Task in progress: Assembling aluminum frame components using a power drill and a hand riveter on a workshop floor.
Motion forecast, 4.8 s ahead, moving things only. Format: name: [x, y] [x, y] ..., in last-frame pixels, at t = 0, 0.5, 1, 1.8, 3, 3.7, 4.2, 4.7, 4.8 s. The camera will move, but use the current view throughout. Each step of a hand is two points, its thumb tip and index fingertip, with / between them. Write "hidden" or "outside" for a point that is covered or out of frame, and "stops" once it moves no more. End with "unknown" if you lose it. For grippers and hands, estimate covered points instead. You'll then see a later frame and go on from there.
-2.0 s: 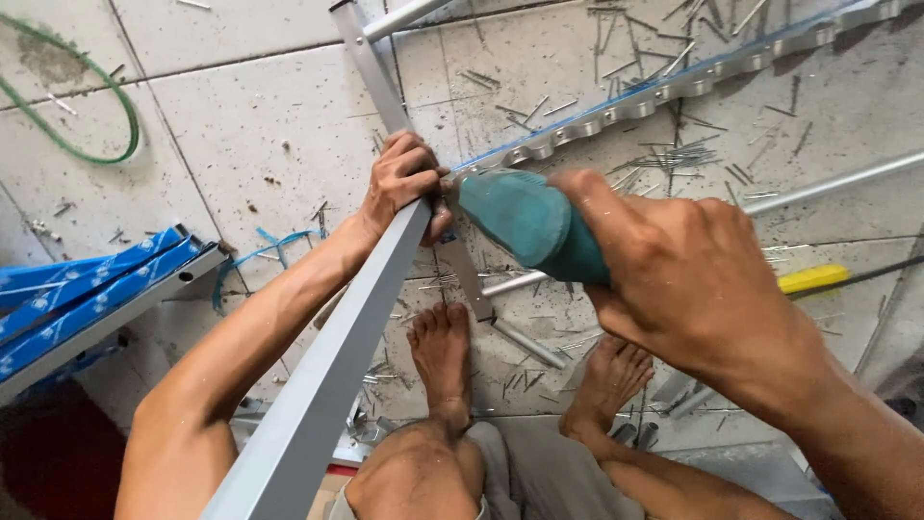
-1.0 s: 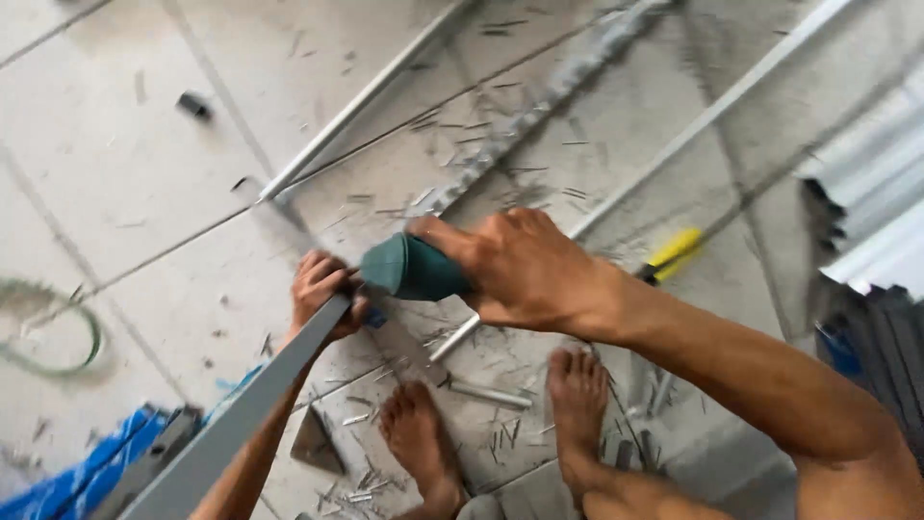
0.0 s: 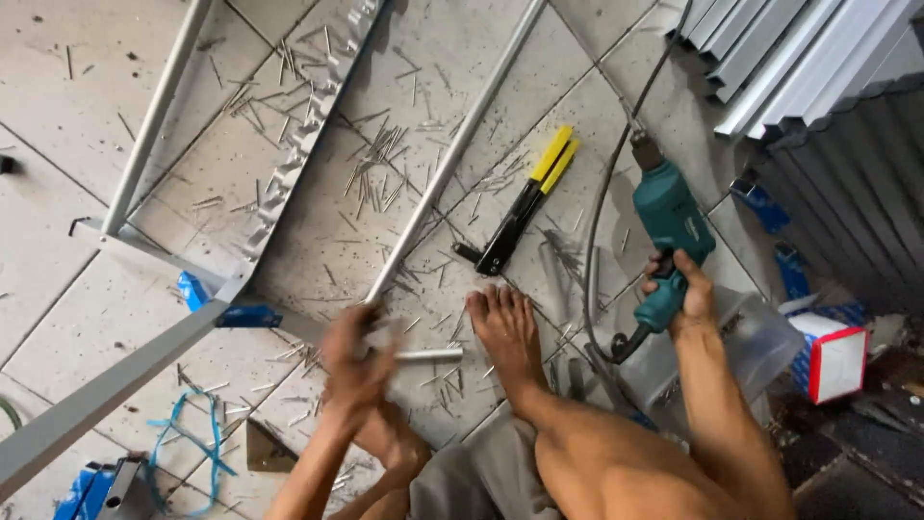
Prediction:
teal power drill: [671, 224] [673, 233] [656, 208] stops
black hand riveter with yellow grips: [523, 209] [502, 216] [457, 331] [449, 338] [427, 337] [438, 310] [429, 316] [444, 320] [445, 320]
left hand: [397, 328]/[375, 302] [497, 270]/[473, 250] [468, 342]/[447, 347] [469, 377]/[439, 365] [437, 365]/[425, 365] [437, 360]/[415, 359] [430, 359]/[404, 355] [438, 355]/[418, 362] [436, 356]/[416, 363]
right hand: [680, 248]/[663, 243] [672, 253]/[649, 256] [477, 348]/[478, 303] [585, 281]/[574, 259] [509, 297]/[496, 283] [504, 281]/[490, 262] [543, 213]/[522, 205] [345, 365]/[343, 370] [345, 364]/[344, 369]

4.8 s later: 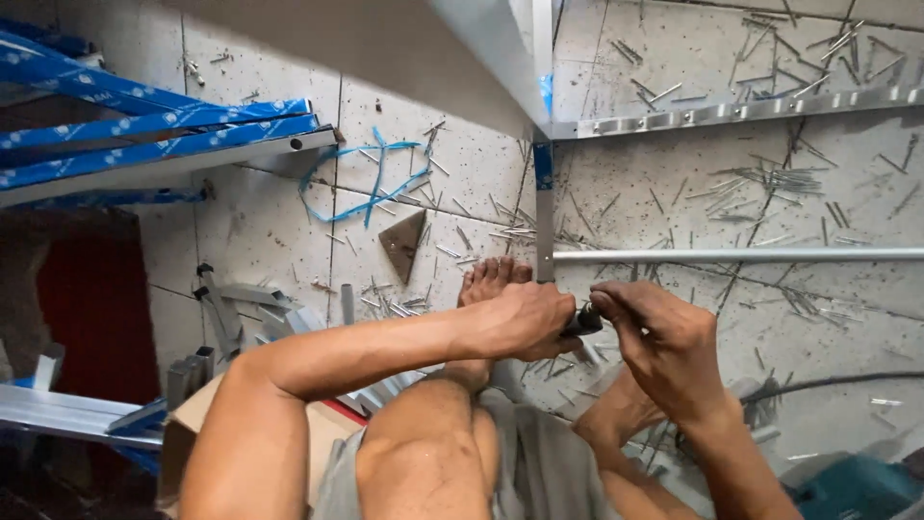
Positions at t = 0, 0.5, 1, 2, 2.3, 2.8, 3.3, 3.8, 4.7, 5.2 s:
black hand riveter with yellow grips: [580, 319] [683, 289] [667, 191] [632, 190] [644, 199] [660, 207] [656, 209] [634, 189] [795, 258] outside
aluminum rack frame: [546, 133] [546, 133] [555, 135] [548, 153] [575, 141] [583, 140] [567, 147] [562, 135] [615, 181] [615, 181]
left hand: [580, 346]/[548, 322] [678, 301]/[655, 248] [564, 130]/[526, 98] [572, 134]/[579, 166] [573, 115]/[590, 160] [574, 111]/[593, 158] [568, 111]/[591, 154] [572, 104]/[584, 147] [718, 187]/[706, 209] [541, 215]/[508, 185]
right hand: [595, 293]/[589, 294] [573, 333]/[590, 307] [589, 221]/[611, 199] [580, 237]/[623, 152] [564, 250]/[578, 258] [577, 260]/[602, 278] [612, 245]/[621, 262] [570, 247]/[580, 258] [652, 289]/[648, 330] [789, 394]/[783, 386]

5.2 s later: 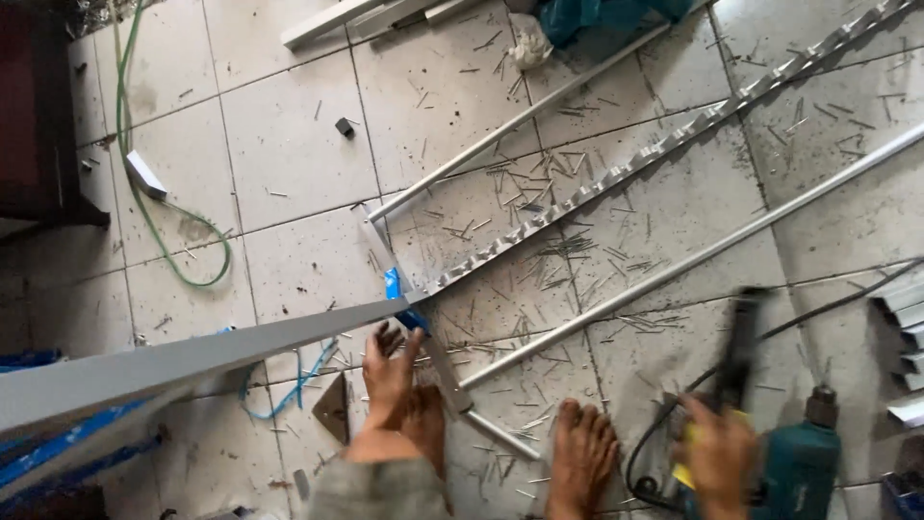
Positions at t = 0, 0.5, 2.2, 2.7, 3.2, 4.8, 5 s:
teal power drill: [801, 465] [801, 465] [801, 465] [801, 465] [801, 465] [735, 501] [728, 493]
black hand riveter with yellow grips: [733, 368] [711, 363] hidden hidden [839, 397] stops
short aluminum channel piece: [146, 175] [146, 175] [146, 175] [180, 184] [492, 362] [623, 357] [624, 360]
aluminum rack frame: [407, 302] [406, 249] [462, 217] stops
left hand: [422, 339]/[397, 327] [423, 244]/[407, 235] [250, 207]/[224, 188] [217, 184]/[214, 184] [493, 364]/[488, 332] [620, 378]/[619, 353] [626, 379]/[624, 355]
right hand: [696, 410]/[690, 405] [678, 393]/[706, 378] [552, 253]/[547, 242] unknown

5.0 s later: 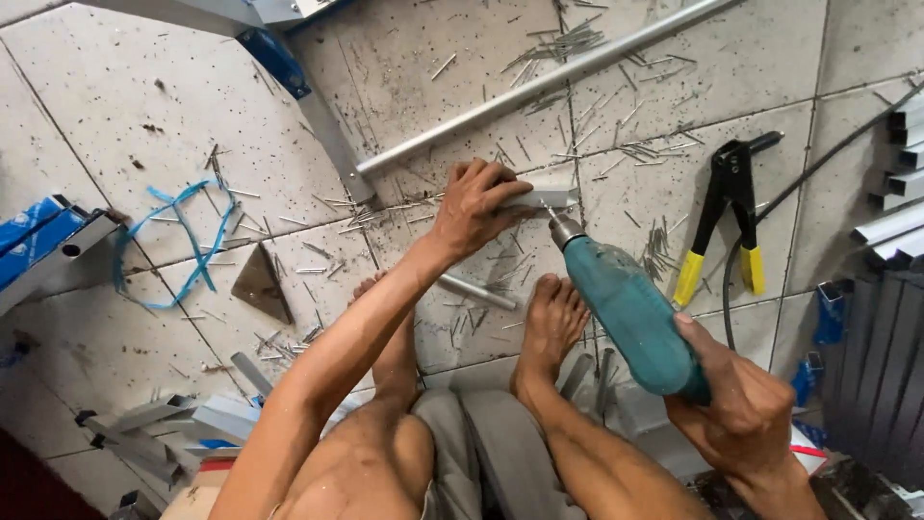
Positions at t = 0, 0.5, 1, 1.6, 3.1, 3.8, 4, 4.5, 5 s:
teal power drill: [632, 315] [607, 324] [605, 323] [631, 340] [618, 340] [642, 348] [632, 343] [629, 362] [645, 375]
right hand: [679, 385]/[685, 316] [668, 390]/[638, 304] [645, 381]/[621, 313] [685, 433]/[670, 330] [649, 409]/[633, 336] [695, 422]/[686, 324] [682, 420]/[677, 326] [687, 405]/[643, 346] [623, 353]/[628, 302]

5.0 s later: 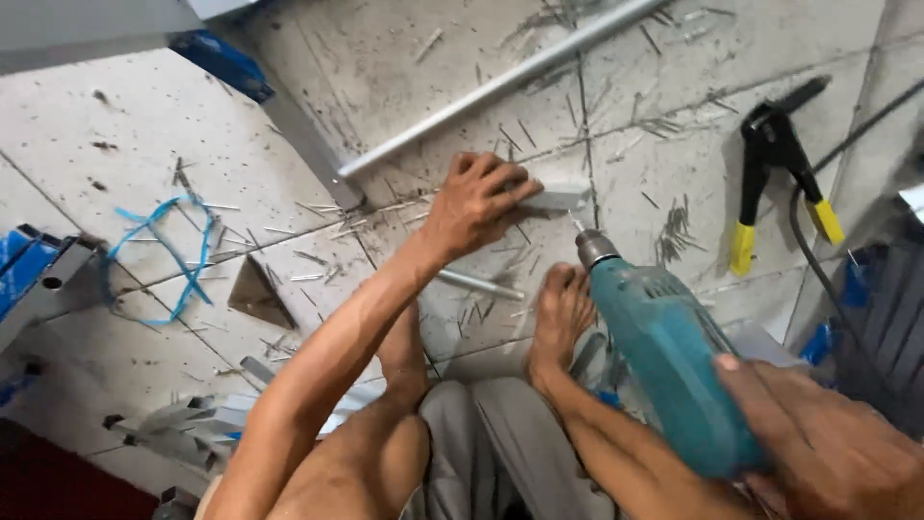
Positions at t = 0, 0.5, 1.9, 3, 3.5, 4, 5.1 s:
teal power drill: [670, 364] [651, 325] [875, 126] [838, 124] stops
black hand riveter with yellow grips: [777, 166] [777, 166] [777, 166] [698, 182] [544, 304] [514, 323] [477, 314]
short aluminum channel piece: [549, 198] [543, 192] [520, 205] [523, 219] stops
left hand: [535, 205]/[541, 184] [539, 202]/[535, 181] [501, 226]/[508, 194] [536, 306]/[538, 207] [543, 318]/[533, 291] [515, 336]/[507, 304] [473, 330]/[446, 325]
right hand: [646, 346]/[651, 295] [569, 280]/[587, 266] [542, 264]/[549, 255] [676, 196]/[662, 177] [530, 263]/[557, 235] [546, 274]/[559, 240] [564, 316]/[563, 285]

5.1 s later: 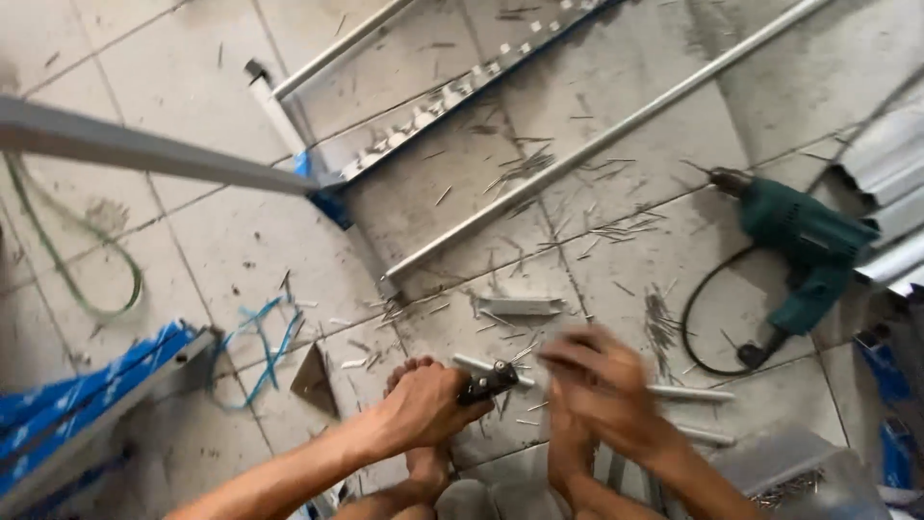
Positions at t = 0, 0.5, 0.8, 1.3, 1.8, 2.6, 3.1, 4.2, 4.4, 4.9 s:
black hand riveter with yellow grips: [484, 384] [455, 378] [455, 392] [457, 396] [468, 378] [476, 360] [462, 356] [592, 350] [584, 341] [567, 313]
short aluminum channel piece: [518, 306] [518, 306] [518, 306] [518, 306] [518, 306] [518, 306] [518, 306] [529, 293] [527, 288] [500, 262]
left hand: [481, 404]/[459, 400] [463, 405]/[437, 403] [459, 414]/[445, 409] [468, 413]/[459, 396] [473, 396]/[448, 401] [476, 385]/[454, 376] [476, 374]/[452, 380] [516, 306]/[522, 300] [514, 294]/[521, 289] [494, 281]/[544, 294]
right hand: [553, 378]/[548, 346] [549, 278]/[550, 270] [563, 117]/[565, 107] [584, 368]/[584, 374] [594, 166]/[586, 171] [463, 308]/[462, 308] [467, 339]/[468, 307] [626, 425]/[613, 396] [612, 404]/[610, 377] [583, 369]/[596, 364]

